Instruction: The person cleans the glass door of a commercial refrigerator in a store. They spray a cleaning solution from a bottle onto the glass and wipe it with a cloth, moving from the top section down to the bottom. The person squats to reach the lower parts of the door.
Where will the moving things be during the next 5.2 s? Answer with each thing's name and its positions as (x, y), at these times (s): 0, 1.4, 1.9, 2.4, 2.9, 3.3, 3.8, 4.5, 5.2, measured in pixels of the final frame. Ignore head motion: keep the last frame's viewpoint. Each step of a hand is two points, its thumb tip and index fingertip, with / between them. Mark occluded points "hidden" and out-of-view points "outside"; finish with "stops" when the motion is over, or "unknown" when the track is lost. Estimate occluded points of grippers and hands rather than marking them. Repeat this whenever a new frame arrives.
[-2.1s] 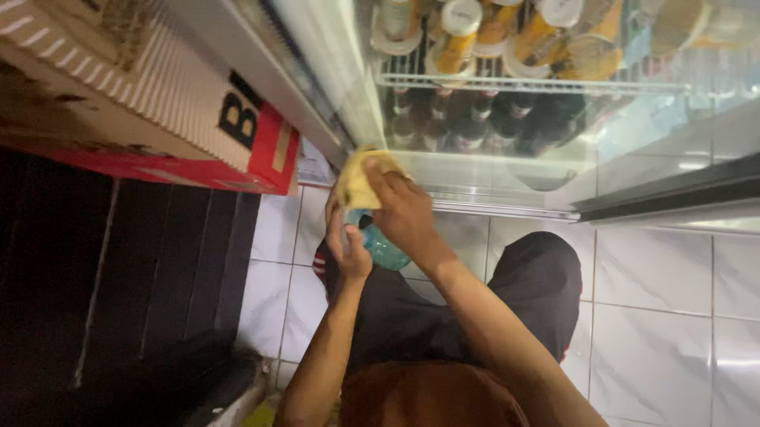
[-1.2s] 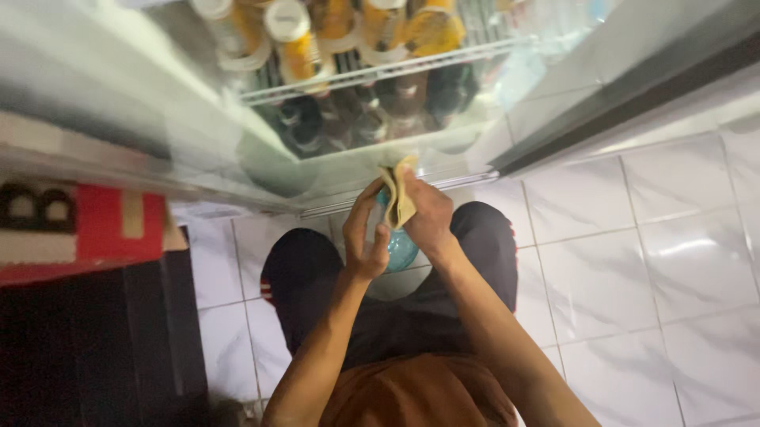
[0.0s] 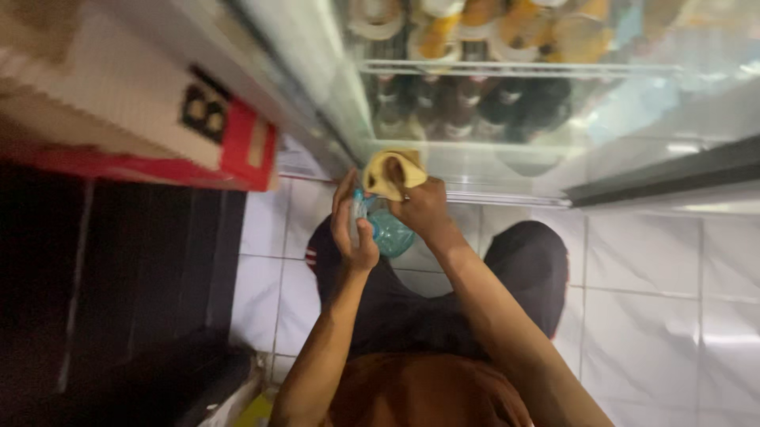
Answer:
teal spray bottle: (386, 228) (703, 270) (732, 405) outside hidden hidden hidden hidden hidden
folded yellow cloth: (393, 173) (747, 223) outside outside hidden hidden hidden hidden hidden
left hand: (362, 219)/(366, 190) (757, 229)/(721, 217) outside/(745, 302) outside unknown
right hand: (386, 184)/(390, 162) (738, 236)/(730, 227) outside outside unknown

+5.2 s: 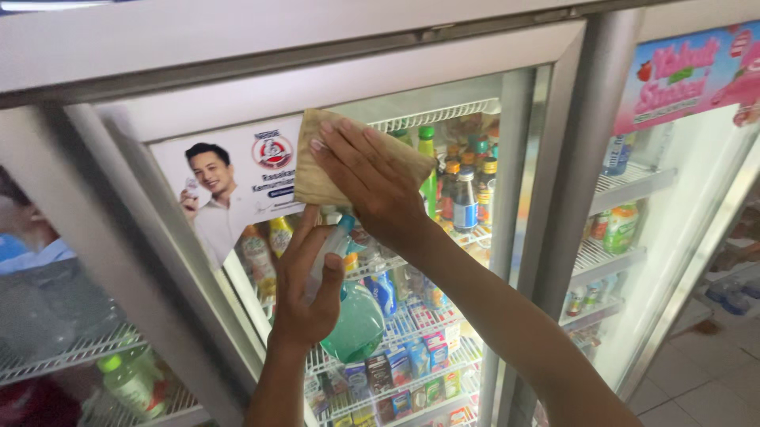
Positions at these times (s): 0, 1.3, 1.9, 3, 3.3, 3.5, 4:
teal spray bottle: (350, 308) (338, 318) (395, 306) (251, 426) outside (268, 426) (377, 375)
folded yellow cloth: (351, 161) (390, 164) (466, 136) (267, 303) (294, 259) (264, 298) (403, 245)
left hand: (336, 254)/(335, 226) (312, 249)/(321, 232) (401, 244)/(396, 214) (213, 423)/(239, 380) (223, 417)/(249, 379) (254, 408)/(265, 376) (384, 342)/(381, 322)
right hand: (349, 174)/(321, 145) (371, 178)/(369, 127) (474, 161)/(449, 122) (261, 316)/(219, 313) (277, 278)/(258, 258) (253, 316)/(222, 301) (389, 260)/(384, 242)

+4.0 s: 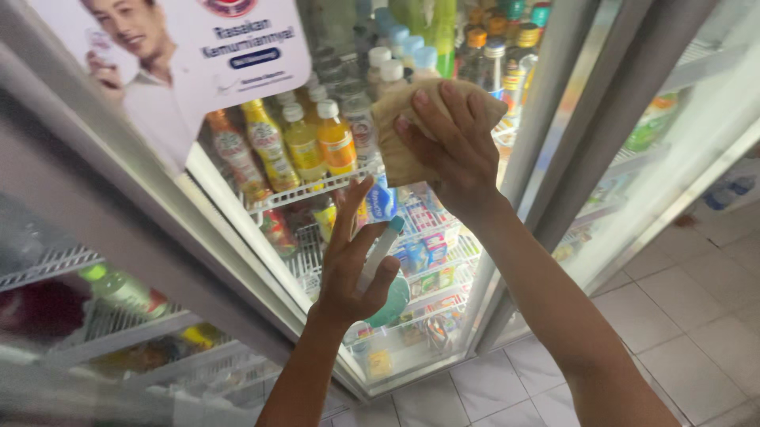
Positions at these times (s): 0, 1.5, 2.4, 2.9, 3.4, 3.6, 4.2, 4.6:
teal spray bottle: (388, 289) (294, 335) (362, 331) (466, 280) (431, 281) (369, 305) (288, 349) (283, 354)
folded yellow cloth: (430, 128) (305, 236) (354, 211) (554, 163) (467, 142) (357, 187) (306, 237) (266, 249)
left hand: (398, 255)/(393, 227) (269, 339)/(269, 299) (349, 321)/(352, 285) (456, 256)/(453, 234) (409, 270)/(420, 241) (340, 311)/(352, 273) (238, 367)/(259, 314) (247, 365)/(268, 316)
right hand: (408, 147)/(403, 123) (303, 253)/(269, 247) (350, 230)/(334, 214) (545, 167)/(552, 148) (456, 150)/(471, 119) (340, 200)/(339, 162) (291, 252)/(266, 233) (265, 263)/(222, 254)

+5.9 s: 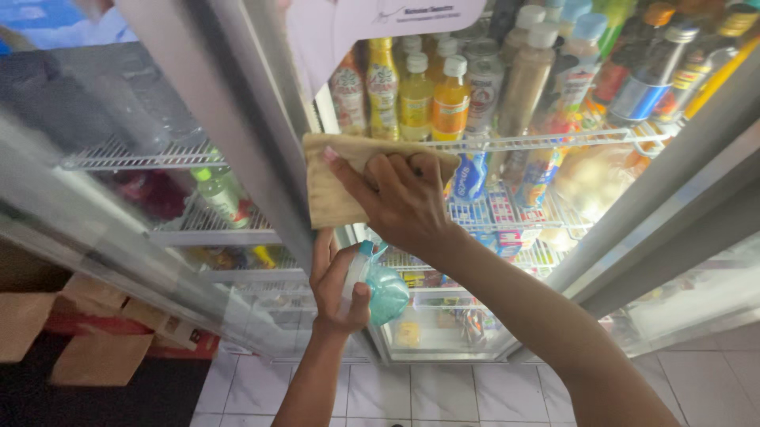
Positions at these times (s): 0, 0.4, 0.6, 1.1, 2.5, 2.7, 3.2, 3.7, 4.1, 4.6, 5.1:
teal spray bottle: (380, 288) (504, 282) (570, 283) (592, 275) (368, 299) (394, 290) (522, 292) (567, 294) (436, 291) (375, 297) (360, 294)
folded yellow cloth: (366, 178) (542, 168) (725, 146) outside (363, 206) (409, 209) (645, 182) (660, 210) (442, 207) (417, 227) (403, 230)
left hand: (364, 284)/(371, 245) (503, 269)/(503, 233) (582, 260)/(576, 231) (607, 251)/(596, 225) (347, 296)/(356, 257) (393, 292)/(390, 255) (534, 274)/(531, 250) (582, 275)/(578, 251) (422, 286)/(416, 250) (358, 292)/(356, 259) (334, 292)/(348, 257)
right hand: (362, 186)/(333, 152) (531, 169)/(535, 139) (697, 146)/outside outside (353, 218)/(327, 190) (398, 220)/(379, 193) (620, 181)/(661, 153) (634, 207)/(657, 190) (429, 222)/(441, 185) (402, 238)/(406, 203) (384, 243)/(381, 212)

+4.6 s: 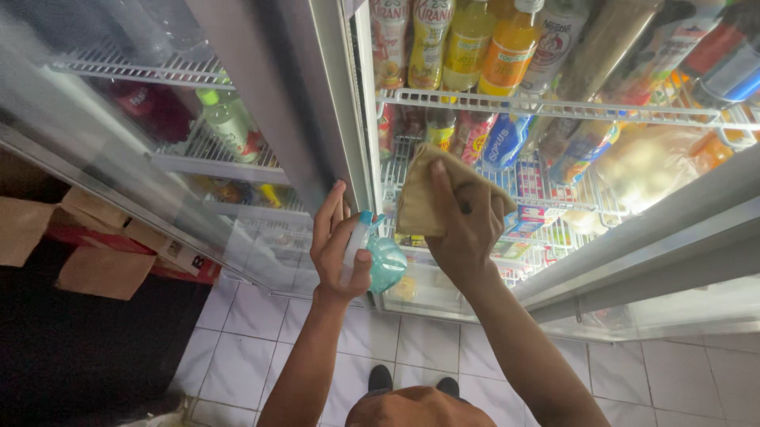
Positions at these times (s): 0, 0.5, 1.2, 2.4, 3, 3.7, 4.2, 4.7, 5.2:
teal spray bottle: (380, 259) (364, 252) (365, 253) (590, 283) (428, 252) (380, 260) (454, 266) (532, 292) (561, 289)
folded yellow cloth: (442, 192) (425, 192) (427, 169) outside (455, 181) (464, 184) (468, 196) (690, 233) (724, 213)
left hand: (361, 252)/(366, 213) (337, 247)/(358, 209) (333, 242)/(356, 204) (624, 242)/(618, 230) (414, 243)/(408, 212) (350, 244)/(359, 222) (452, 262)/(450, 236) (534, 281)/(533, 256) (561, 277)/(559, 252)
right hand: (421, 200)/(435, 163) (400, 202)/(404, 167) (392, 178)/(417, 141) outside (430, 189)/(455, 156) (429, 183)/(453, 155) (447, 203)/(446, 175) (661, 220)/(709, 214) (687, 211)/(739, 195)

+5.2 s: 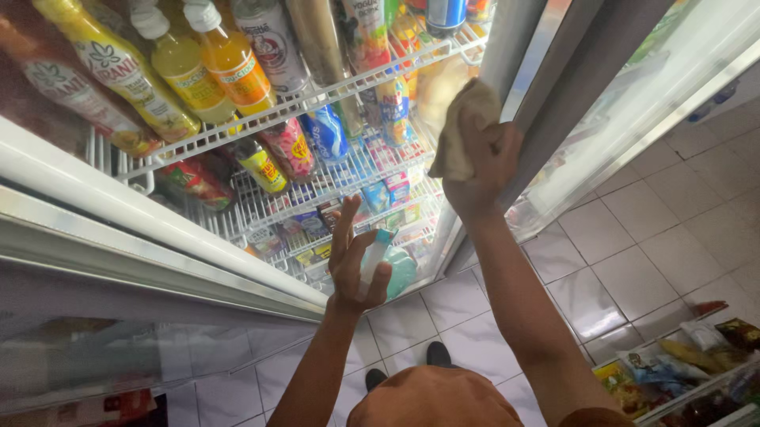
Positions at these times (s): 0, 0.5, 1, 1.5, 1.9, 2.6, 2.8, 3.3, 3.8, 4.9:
teal spray bottle: (395, 266) (337, 286) (243, 331) (277, 321) (348, 306) (420, 268) (426, 262) (389, 267) (261, 331) (243, 354)
folded yellow cloth: (465, 130) (324, 207) (199, 267) (223, 243) (319, 227) (450, 184) (504, 168) (434, 183) (234, 254) (211, 270)
left hand: (383, 259)/(382, 232) (310, 297)/(314, 250) (205, 353)/(214, 309) (249, 339)/(258, 291) (340, 299)/(338, 267) (424, 250)/(418, 228) (430, 247)/(424, 226) (387, 262)/(381, 236) (226, 353)/(239, 308) (203, 367)/(222, 319)
right hand: (447, 141)/(460, 114) (300, 223)/(304, 188) (189, 293)/(156, 269) (214, 267)/(185, 244) (311, 239)/(293, 218) (444, 184)/(458, 163) (495, 165)/(514, 147) (415, 186)/(434, 160) (241, 272)/(208, 244) (196, 290)/(188, 263)

